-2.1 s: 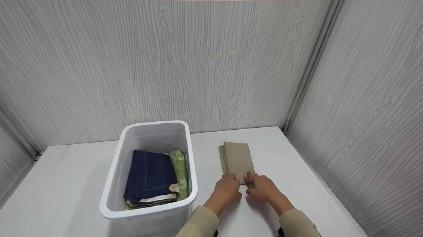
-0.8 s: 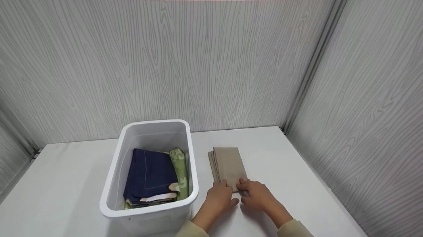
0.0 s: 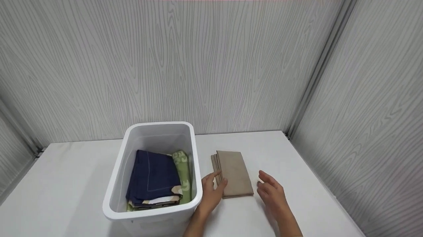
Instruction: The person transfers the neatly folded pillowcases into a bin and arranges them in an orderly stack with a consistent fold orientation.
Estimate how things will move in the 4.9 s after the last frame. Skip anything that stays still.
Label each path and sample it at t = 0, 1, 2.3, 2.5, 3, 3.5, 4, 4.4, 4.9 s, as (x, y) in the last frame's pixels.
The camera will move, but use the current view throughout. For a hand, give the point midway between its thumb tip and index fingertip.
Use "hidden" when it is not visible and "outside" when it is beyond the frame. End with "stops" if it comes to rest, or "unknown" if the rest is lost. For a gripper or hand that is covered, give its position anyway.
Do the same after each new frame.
beige folded pillowcase: (233, 174) (234, 173) (235, 177) (235, 177) (236, 179) (236, 181) (236, 182) (239, 186) (240, 191)
left hand: (222, 172) (214, 170) (213, 171) (213, 171) (214, 173) (215, 173) (216, 172) (218, 175) (221, 176)

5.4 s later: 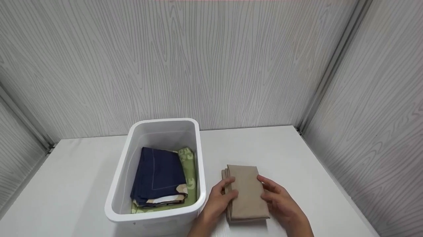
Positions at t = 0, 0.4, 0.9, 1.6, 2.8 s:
beige folded pillowcase: (246, 192) (253, 193) (257, 188) (261, 181) hidden
left hand: (233, 180) (240, 181) (242, 177) (246, 171) unknown
right hand: (256, 182) (264, 184) (267, 179) (273, 171) unknown

